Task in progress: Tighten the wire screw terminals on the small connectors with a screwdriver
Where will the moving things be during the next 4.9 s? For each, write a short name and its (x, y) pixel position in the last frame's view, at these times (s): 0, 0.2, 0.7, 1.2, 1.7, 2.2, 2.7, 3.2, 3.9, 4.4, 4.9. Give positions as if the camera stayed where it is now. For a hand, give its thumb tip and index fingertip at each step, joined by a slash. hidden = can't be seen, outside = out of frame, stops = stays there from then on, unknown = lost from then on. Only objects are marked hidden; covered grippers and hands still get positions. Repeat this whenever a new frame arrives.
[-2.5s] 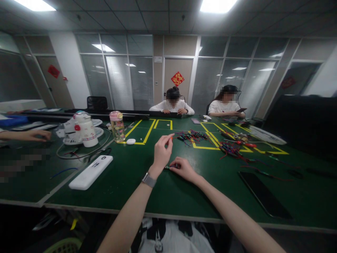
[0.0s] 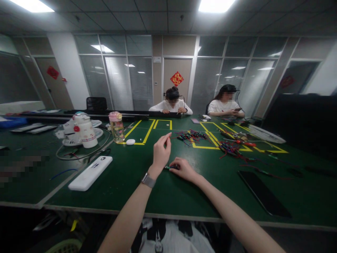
left hand: (170, 139)/(174, 134) (173, 140)/(174, 137) (171, 140)/(175, 135) (174, 140)/(176, 136) (175, 141)/(176, 137) (175, 142)/(178, 136) (172, 140)/(177, 136) (172, 140)/(177, 135) (176, 142)/(177, 137) (176, 141)/(177, 137) (172, 140)/(175, 136)
right hand: (171, 170)/(169, 168) (171, 170)/(169, 168) (171, 170)/(169, 168) (173, 169)/(172, 167) (173, 169)/(171, 167) (173, 171)/(171, 167) stops

